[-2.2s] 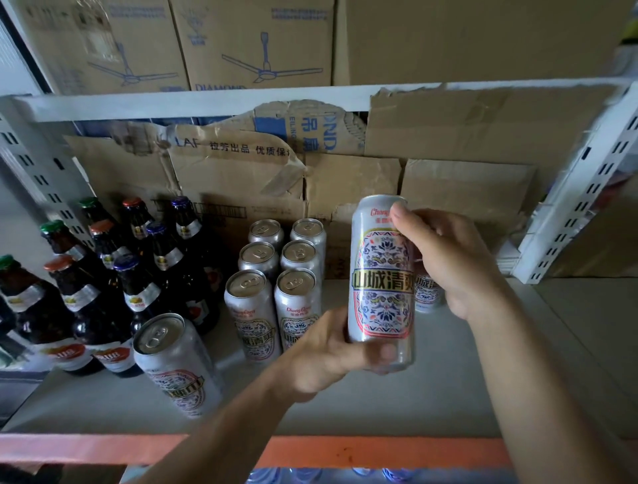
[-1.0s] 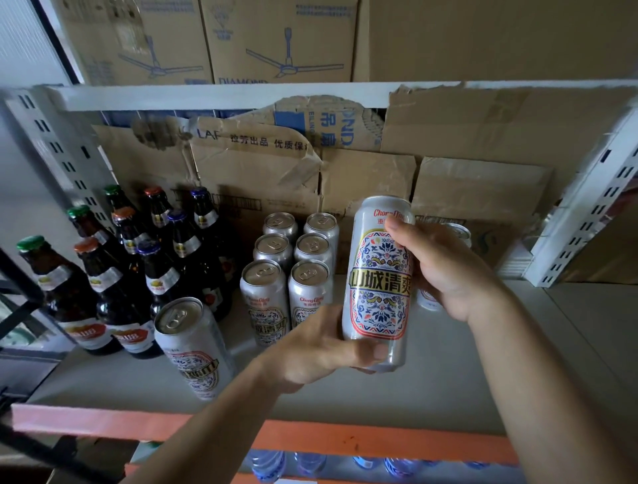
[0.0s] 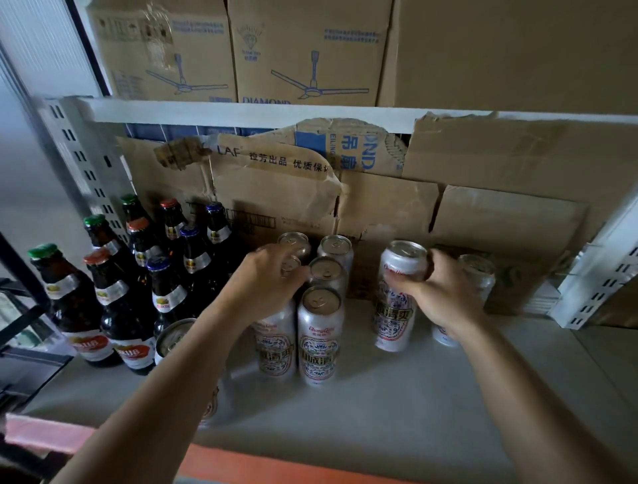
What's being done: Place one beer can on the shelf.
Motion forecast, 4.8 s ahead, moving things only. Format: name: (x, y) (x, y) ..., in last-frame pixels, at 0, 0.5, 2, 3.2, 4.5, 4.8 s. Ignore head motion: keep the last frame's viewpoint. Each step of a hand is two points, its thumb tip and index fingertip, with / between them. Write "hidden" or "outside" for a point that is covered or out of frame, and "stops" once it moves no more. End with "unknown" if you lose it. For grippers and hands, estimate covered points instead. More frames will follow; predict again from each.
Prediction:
silver beer can with patterned label: (398, 296) (375, 286) (366, 279) (372, 275) stops
silver beer can with patterned label: (464, 299) (464, 299) (464, 299) (474, 304) (524, 308) (531, 320)
left hand: (308, 266)/(306, 255) (318, 278)/(324, 270) (315, 280)/(321, 262) (336, 280)/(344, 266) (351, 286)/(341, 263) (374, 295)/(363, 274)
right hand: (385, 274)/(398, 263) (361, 278)/(374, 257) (370, 275)/(377, 268) (450, 283)/(488, 257) (447, 289)/(485, 265) (446, 295)/(480, 267)

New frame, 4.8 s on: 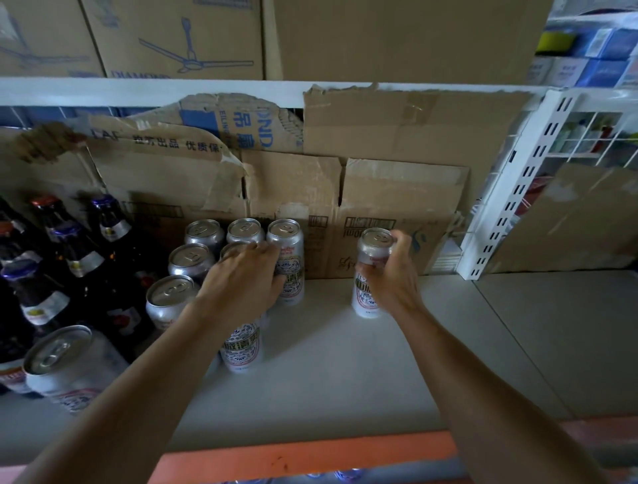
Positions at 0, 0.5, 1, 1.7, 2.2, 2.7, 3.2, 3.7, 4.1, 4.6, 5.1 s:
silver beer can with patterned label: (372, 272) (331, 249) (303, 283) (309, 303) (304, 303) (295, 293) (288, 286) (283, 287) stops
left hand: (284, 273)/(273, 254) (329, 296)/(332, 279) (299, 341)/(327, 320) (309, 361)/(325, 336) (242, 264)/(248, 265) (243, 274)/(251, 257) (243, 273)/(249, 257) (243, 273)/(247, 258) (242, 272)/(248, 258) (241, 273)/(250, 255) (236, 268)/(243, 272)
right hand: (358, 264)/(386, 234) (325, 205)/(343, 185) (312, 198)/(304, 219) (317, 233)/(307, 238) (290, 274)/(305, 251) (282, 277)/(299, 252) (272, 279)/(293, 251) (265, 281)/(285, 249) (263, 278)/(281, 245) (268, 279)/(285, 248) (283, 282)/(286, 252)

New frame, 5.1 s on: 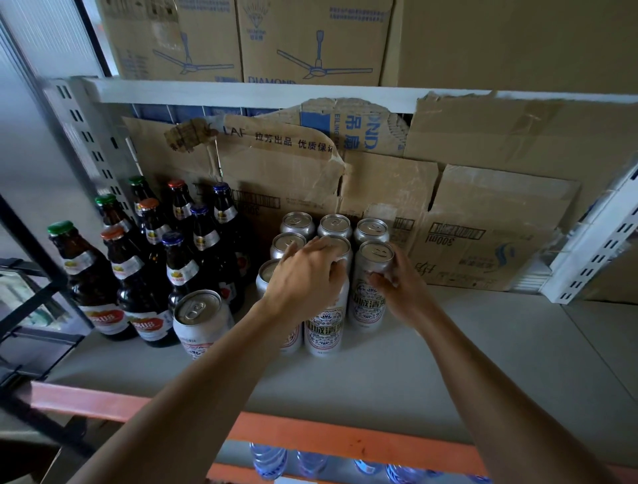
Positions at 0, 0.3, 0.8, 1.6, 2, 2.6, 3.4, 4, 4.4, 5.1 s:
silver beer can with patterned label: (371, 284) (370, 269) stops
silver beer can with patterned label: (204, 328) (204, 328) (204, 328) (224, 340) (206, 340) (204, 321) (243, 300) (278, 307) (317, 309) (401, 338)
left hand: (338, 259)/(341, 263) (302, 240)/(312, 251) (203, 257)/(217, 246) (215, 385)/(218, 330) (223, 394)/(222, 341) (203, 401)/(229, 335) (234, 362)/(286, 325) (270, 367)/(319, 339) (314, 379)/(339, 351) (386, 420)/(396, 371)
right hand: (369, 278)/(374, 249) (375, 265)/(404, 242) (273, 263)/(268, 258) (214, 276)/(217, 278) (185, 317)/(206, 290) (196, 233)/(230, 279) (230, 233)/(258, 238) (294, 223)/(280, 234) (326, 223)/(316, 249) (397, 263)/(395, 281)

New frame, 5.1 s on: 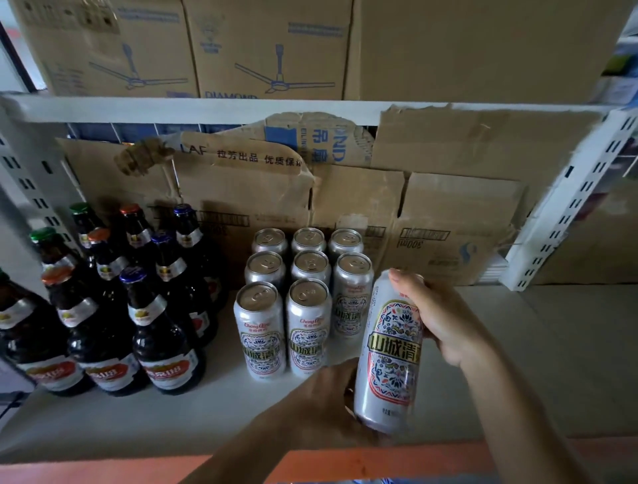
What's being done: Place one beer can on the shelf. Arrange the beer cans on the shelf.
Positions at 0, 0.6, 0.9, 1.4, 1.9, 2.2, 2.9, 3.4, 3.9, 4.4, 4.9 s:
silver beer can with patterned label: (392, 351) (364, 326) (353, 328) stops
left hand: (386, 438)/(389, 384) (351, 399)/(352, 386) (344, 397)/(345, 382) (343, 399)/(347, 381) (330, 396)/(338, 395) (270, 386)/(242, 386) (290, 371)/(275, 340) (297, 362)/(284, 337) (277, 375)/(264, 352) (266, 355)/(256, 317) (269, 365)/(247, 315)
right hand: (381, 276)/(378, 293) (352, 311)/(366, 288) (338, 318)/(360, 286) (345, 317)/(358, 279) (349, 320)/(366, 282) (338, 358)/(352, 314) (380, 302)/(349, 308) (389, 296)/(345, 307) (365, 339)/(361, 323) (371, 323)/(359, 316) (362, 323)/(365, 304)

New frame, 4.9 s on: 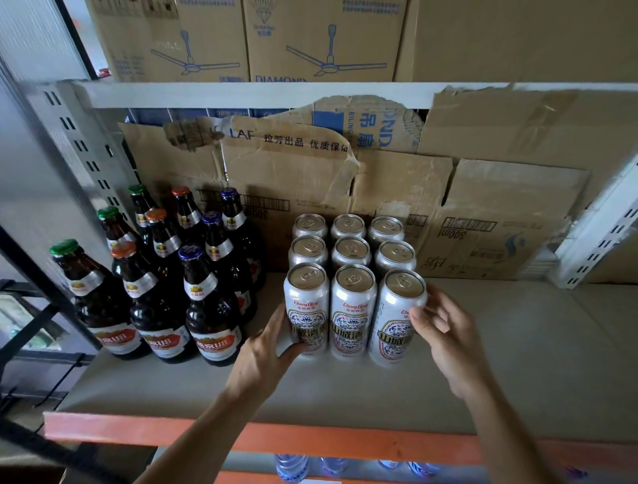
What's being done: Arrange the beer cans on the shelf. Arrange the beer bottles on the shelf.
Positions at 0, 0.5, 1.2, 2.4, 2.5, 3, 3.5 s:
left hand: (308, 346)/(287, 297) (310, 331)/(277, 270) (312, 322)/(306, 268) (213, 319)/(222, 318) (164, 317)/(174, 315) (133, 345)/(114, 318) (136, 348)/(132, 321)
right hand: (404, 310)/(406, 292) (403, 316)/(410, 290) (402, 309)/(406, 281) (287, 296)/(291, 272) (259, 303)/(263, 280) (189, 352)/(223, 320) (201, 352)/(229, 321)

